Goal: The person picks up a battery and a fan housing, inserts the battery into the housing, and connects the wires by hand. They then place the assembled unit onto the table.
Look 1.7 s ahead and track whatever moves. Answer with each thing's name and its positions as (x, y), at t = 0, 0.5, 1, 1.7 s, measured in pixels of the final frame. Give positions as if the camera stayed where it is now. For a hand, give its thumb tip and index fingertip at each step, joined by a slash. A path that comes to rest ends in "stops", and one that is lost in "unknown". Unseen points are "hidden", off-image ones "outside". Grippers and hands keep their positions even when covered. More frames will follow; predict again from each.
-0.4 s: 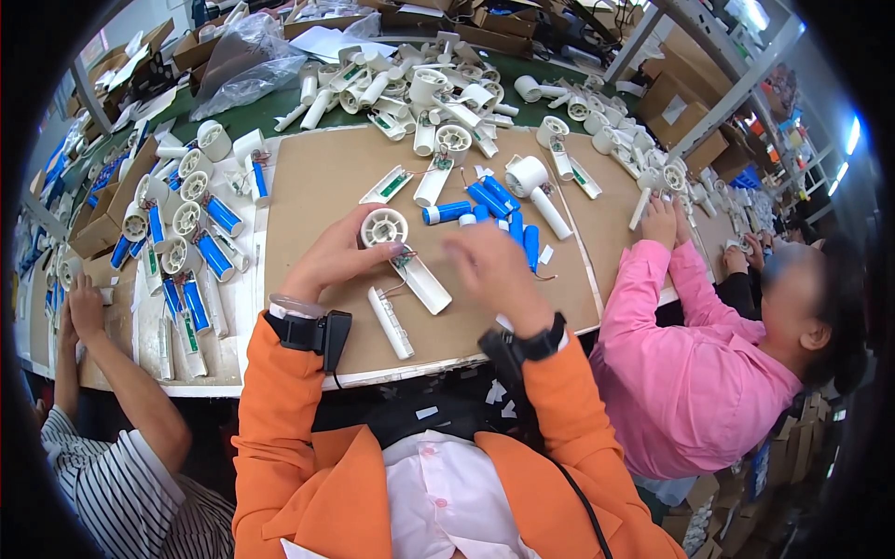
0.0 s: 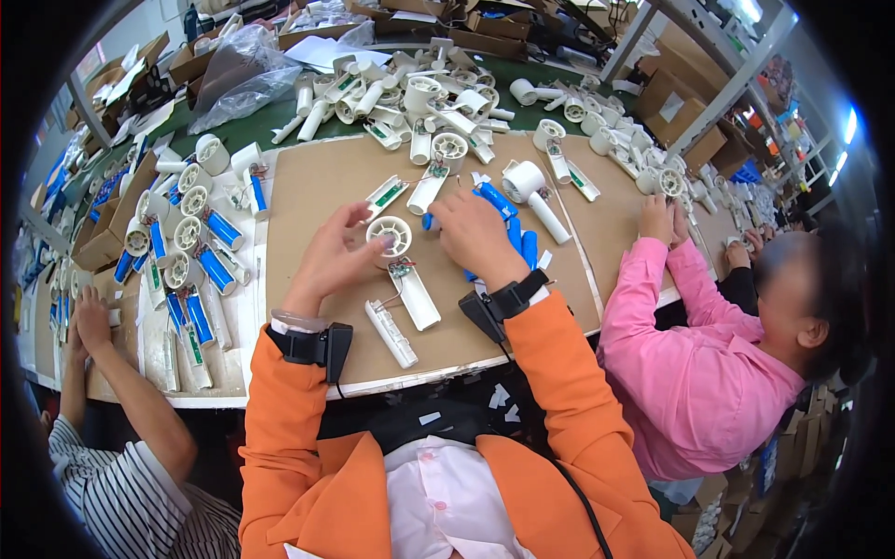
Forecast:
blue cylindrical battery with wires: (442, 219) (396, 199) (375, 210) (373, 218)
left hand: (386, 242)/(370, 209) (388, 205)/(395, 183) (384, 208)/(378, 198) (386, 211)/(374, 204)
right hand: (447, 226)/(437, 212) (414, 204)/(411, 189) (404, 228)/(400, 209) (401, 232)/(396, 221)

